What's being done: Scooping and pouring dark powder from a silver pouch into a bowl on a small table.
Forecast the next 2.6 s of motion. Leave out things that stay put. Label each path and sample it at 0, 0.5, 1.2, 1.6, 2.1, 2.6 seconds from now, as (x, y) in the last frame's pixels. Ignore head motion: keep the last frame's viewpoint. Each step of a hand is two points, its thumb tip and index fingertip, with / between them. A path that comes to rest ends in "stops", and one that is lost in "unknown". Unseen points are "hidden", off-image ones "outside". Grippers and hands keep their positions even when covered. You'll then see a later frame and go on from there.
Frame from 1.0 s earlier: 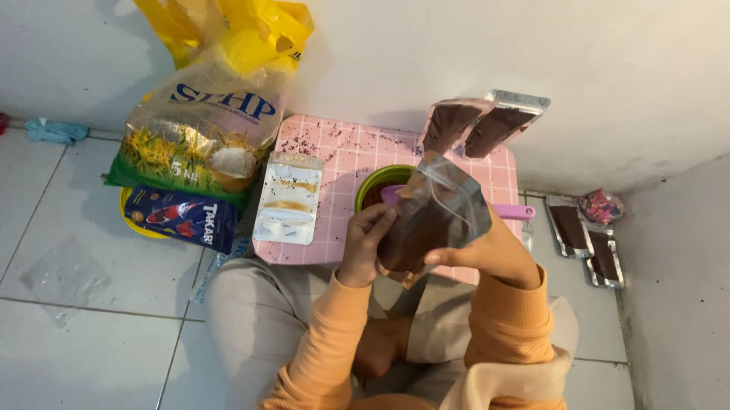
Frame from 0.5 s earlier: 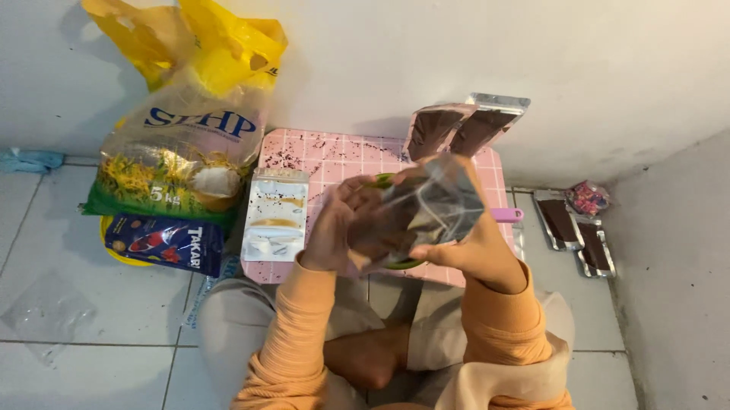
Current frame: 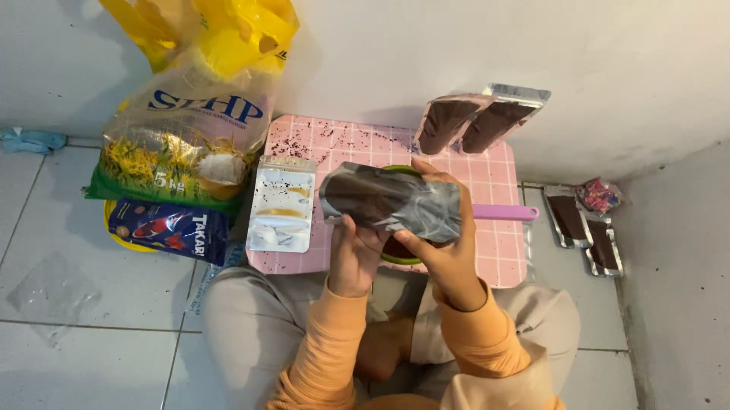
silver pouch with dark powder: (390, 202) (334, 185) (328, 194) (325, 189) (346, 193) (357, 197)
purple plastic scoop: (484, 212) (434, 215) (434, 196) (446, 209) (484, 226) (494, 222)
left hand: (346, 208)/(364, 193) (292, 192)/(303, 168) (304, 204)/(306, 185) (304, 204)/(308, 188) (331, 212)/(329, 198) (347, 217)/(343, 203)
right hand: (393, 226)/(432, 176) (443, 219)/(471, 216) (450, 186)/(465, 190) (471, 213)/(491, 214) (514, 259)/(523, 251) (534, 254)/(563, 272)

